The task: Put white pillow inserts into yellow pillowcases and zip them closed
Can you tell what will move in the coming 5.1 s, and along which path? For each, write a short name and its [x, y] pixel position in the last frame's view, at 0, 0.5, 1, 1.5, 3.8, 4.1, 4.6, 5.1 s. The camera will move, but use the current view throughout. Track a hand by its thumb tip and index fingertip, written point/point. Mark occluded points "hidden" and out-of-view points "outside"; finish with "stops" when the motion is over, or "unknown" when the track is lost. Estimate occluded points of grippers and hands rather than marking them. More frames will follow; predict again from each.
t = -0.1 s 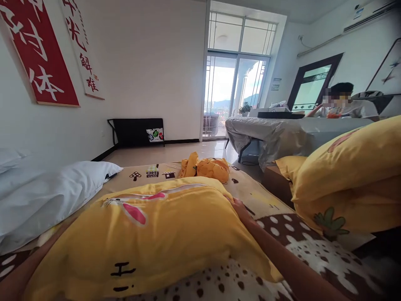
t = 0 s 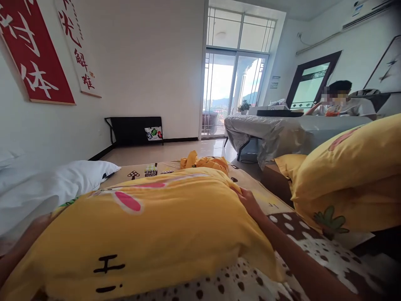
yellow rabbit-print pillowcase with pillow inside: [145, 230] [146, 243] [152, 226] [154, 221] [152, 227] [153, 226] [154, 223] [153, 221]
right hand: [227, 189]/[224, 194] [230, 217]/[230, 224] [201, 186]/[201, 185] [210, 191]/[207, 196] [210, 195]/[201, 187] [215, 192]/[209, 192] [212, 190]/[207, 185] [214, 189]/[208, 187]

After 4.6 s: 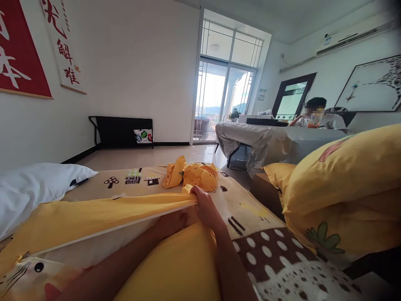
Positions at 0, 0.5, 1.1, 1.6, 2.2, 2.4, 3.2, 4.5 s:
yellow rabbit-print pillowcase with pillow inside: [116, 253] [117, 249] [118, 248] [117, 253] [117, 246] [117, 244] [115, 245] [120, 242]

